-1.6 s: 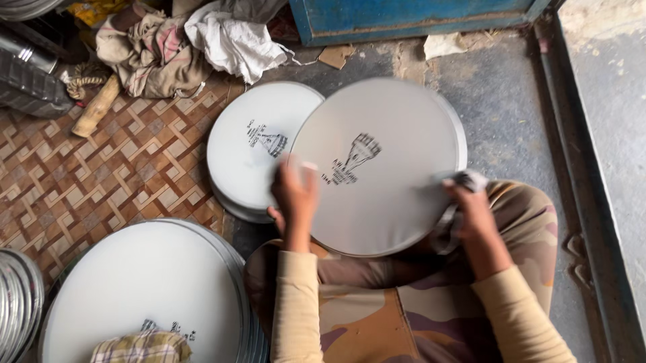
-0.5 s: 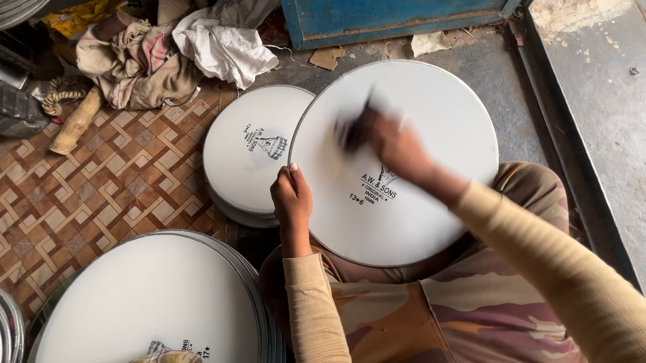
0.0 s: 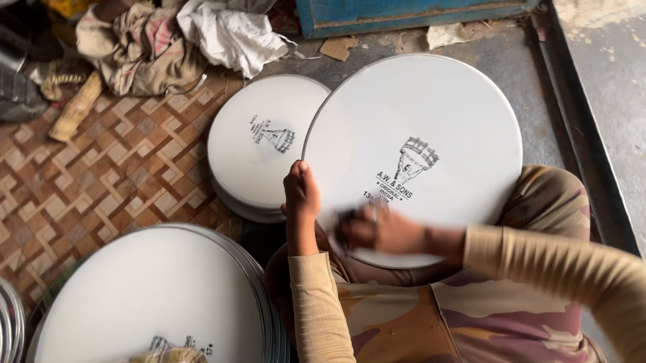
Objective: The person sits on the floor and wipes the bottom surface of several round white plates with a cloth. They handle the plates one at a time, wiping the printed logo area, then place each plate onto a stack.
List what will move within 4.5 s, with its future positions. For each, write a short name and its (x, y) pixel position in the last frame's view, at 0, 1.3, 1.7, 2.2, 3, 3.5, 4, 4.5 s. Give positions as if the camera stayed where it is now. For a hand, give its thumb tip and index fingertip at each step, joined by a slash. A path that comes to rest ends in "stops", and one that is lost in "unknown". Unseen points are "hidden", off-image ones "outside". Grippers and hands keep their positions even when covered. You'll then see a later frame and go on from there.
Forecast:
round white plate with printed logo: (412, 161) (407, 151) (427, 153) (421, 158) (420, 143) (417, 150) (416, 147) (411, 144)
small grey wiping cloth: (348, 228) (330, 119) (355, 229) (408, 111) (399, 248) (469, 122) (478, 95) (451, 180)
left hand: (302, 162)/(308, 178) (311, 177)/(309, 168) (309, 178)/(302, 152) (319, 167)/(307, 177) (323, 152)/(316, 166) (331, 153)/(323, 161) (328, 153)/(320, 159) (333, 151)/(320, 159)
right hand: (361, 244)/(345, 231) (349, 131)/(342, 124) (355, 245)/(339, 234) (418, 123)/(405, 116) (404, 265)/(388, 259) (472, 129)/(459, 119) (494, 110)/(477, 107) (482, 180)/(466, 176)

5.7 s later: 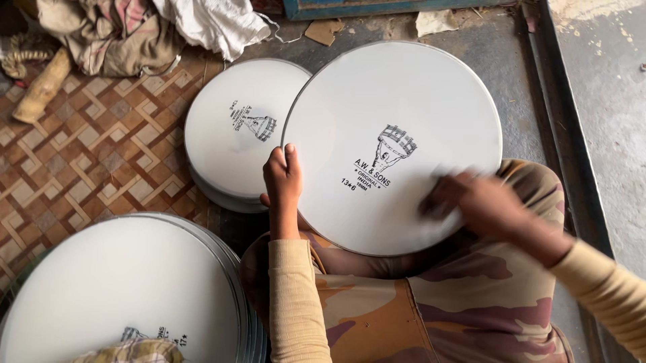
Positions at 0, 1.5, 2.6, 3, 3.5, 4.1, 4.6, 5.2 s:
round white plate with printed logo: (392, 148) (383, 154) (388, 159) (268, 151) outside hidden hidden hidden
round white plate with printed logo: (252, 128) (252, 128) (252, 128) (252, 128) (252, 128) (252, 128) (253, 125) (249, 109)
small grey wiping cloth: (439, 198) (410, 85) (360, 226) (453, 146) (412, 157) (404, 149) (399, 151) (410, 151)
left hand: (291, 146)/(290, 165) (283, 148)/(284, 168) (294, 156)/(293, 164) (188, 223)/(190, 215) outside (195, 162)/(186, 163) (221, 169)/(198, 182) (184, 141)/(186, 144)
right hand: (455, 202)/(434, 188) (423, 97)/(411, 78) (383, 232)/(364, 226) (452, 148)/(455, 131) (415, 162)/(411, 149) (407, 155)/(402, 147) (403, 155)/(400, 146) (412, 152)/(410, 142)

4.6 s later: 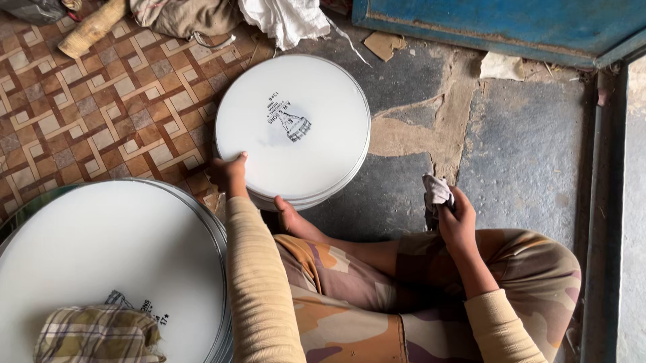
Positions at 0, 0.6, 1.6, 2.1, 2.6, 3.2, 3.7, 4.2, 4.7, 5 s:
round white plate with printed logo: (293, 126) (298, 120) (432, 247) (423, 242) (418, 224) (419, 220) (429, 227) (421, 233) (433, 238) (429, 232)
small grey wiping cloth: (436, 196) (448, 200) (429, 156) (421, 125) (348, 195) (348, 183) (340, 254) (424, 204) (514, 126) (414, 266)
left hand: (246, 155)/(219, 161) (218, 122)/(219, 123) (311, 173)/(307, 188) (308, 172)/(310, 179) (309, 177)/(313, 176) (305, 177)/(310, 178) (315, 173)/(314, 177) (316, 173)/(309, 187) (319, 175)/(311, 182) (319, 171)/(309, 182)
right hand: (439, 202)/(438, 191) (450, 203)/(452, 191) (433, 181)/(433, 166) (433, 157)/(436, 136) (354, 222)/(348, 200) (348, 205)/(341, 185) (329, 277)/(317, 261) (434, 215)/(424, 198) (514, 159)/(507, 155) (435, 275)/(426, 260)

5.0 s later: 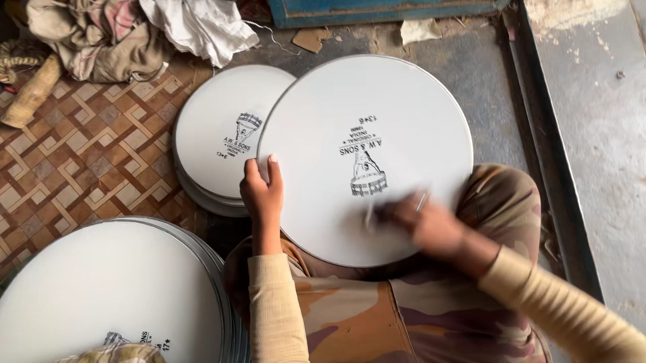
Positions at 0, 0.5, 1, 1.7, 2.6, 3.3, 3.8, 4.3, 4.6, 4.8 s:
round white plate with printed logo: (364, 161) (366, 161) (364, 164) (363, 166) (344, 178) (342, 198) (360, 171) (361, 168) (360, 166) (363, 163)
small grey wiping cloth: (382, 215) (407, 222) (420, 95) (391, 104) (480, 165) (366, 237) (327, 102) (315, 238) (276, 195) (267, 120)
left hand: (273, 157)/(268, 171) (275, 155)/(266, 167) (289, 159)/(270, 167) (289, 157)/(264, 159) (390, 245)/(388, 248) (241, 187)/(250, 198) (257, 184)/(256, 203) (240, 184)/(254, 200) (229, 191)/(250, 200) (230, 190)/(249, 201)
right hand: (402, 216)/(390, 205) (419, 236)/(402, 227) (424, 115)/(415, 109) (406, 128)/(401, 114) (498, 166)/(495, 156) (376, 253)/(368, 241) (344, 121)/(333, 115) (322, 266)/(301, 261) (285, 204)/(266, 194) (288, 131)/(275, 123)

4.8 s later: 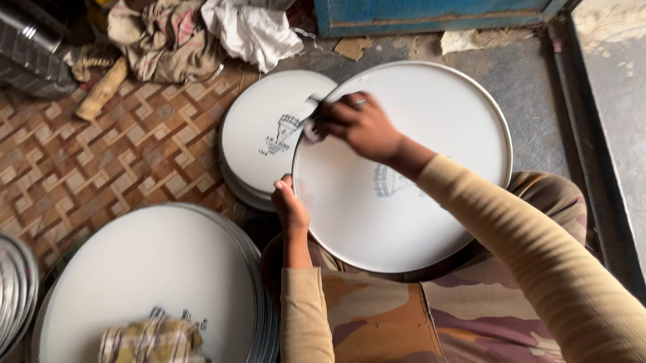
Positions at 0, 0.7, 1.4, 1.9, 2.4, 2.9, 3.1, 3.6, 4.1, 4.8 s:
round white plate with printed logo: (402, 166) (393, 169) (395, 172) (396, 172) (396, 169) (403, 140) (422, 120) (368, 184) (356, 185) (389, 182)
small grey wiping cloth: (317, 121) (413, 235) (370, 224) (449, 231) (342, 228) (509, 131) (511, 131) (465, 131) (373, 202) (407, 223)
left hand: (278, 183)/(291, 195) (280, 170)/(289, 193) (303, 168)/(300, 190) (296, 169)/(297, 190) (289, 173)/(295, 187) (302, 174)/(294, 177) (310, 167)/(303, 168) (421, 253)/(411, 251) (280, 161)/(264, 174) (302, 159)/(297, 158)
right hand: (335, 132)/(324, 124) (441, 251)/(413, 243) (391, 233)/(377, 219) (461, 242)/(446, 242) (356, 230)/(349, 230) (499, 144)/(506, 134) (504, 140)/(512, 126) (463, 157)/(464, 139) (394, 219)/(379, 212) (420, 232)/(407, 218)

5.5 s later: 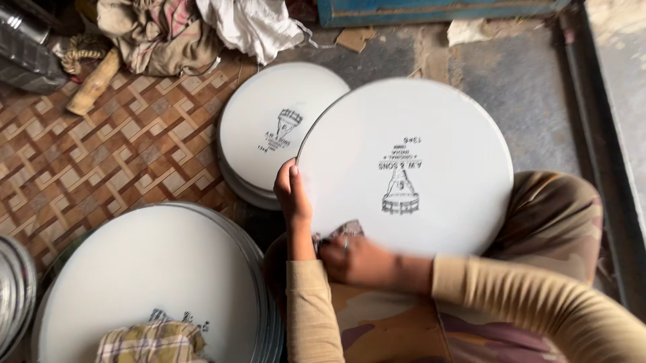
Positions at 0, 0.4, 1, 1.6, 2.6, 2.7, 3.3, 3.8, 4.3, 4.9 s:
round white plate with printed logo: (405, 173) (402, 176) (329, 160) outside (246, 15) (259, 6) (240, 38) (196, 54) (192, 0) outside
small grey wiping cloth: (338, 238) (339, 142) (467, 165) (443, 171) (418, 166) (418, 163) (416, 166) (413, 173) (410, 179) (403, 160)
left hand: (292, 165)/(299, 158) (303, 166)/(300, 162) (248, 201)/(242, 193) (113, 51)/(97, 27) (206, 0)/(184, 36) outside/(176, 27) (195, 98)/(191, 101) (143, 170)/(148, 162) unknown
right hand: (340, 261)/(326, 251) (365, 157)/(360, 148) (467, 178)/(469, 162) (446, 182)/(444, 171) (426, 183)/(426, 169) (425, 181)/(425, 168) (421, 180)/(422, 167) (420, 188)/(420, 174) (413, 189)/(414, 178) (414, 180)/(413, 169)

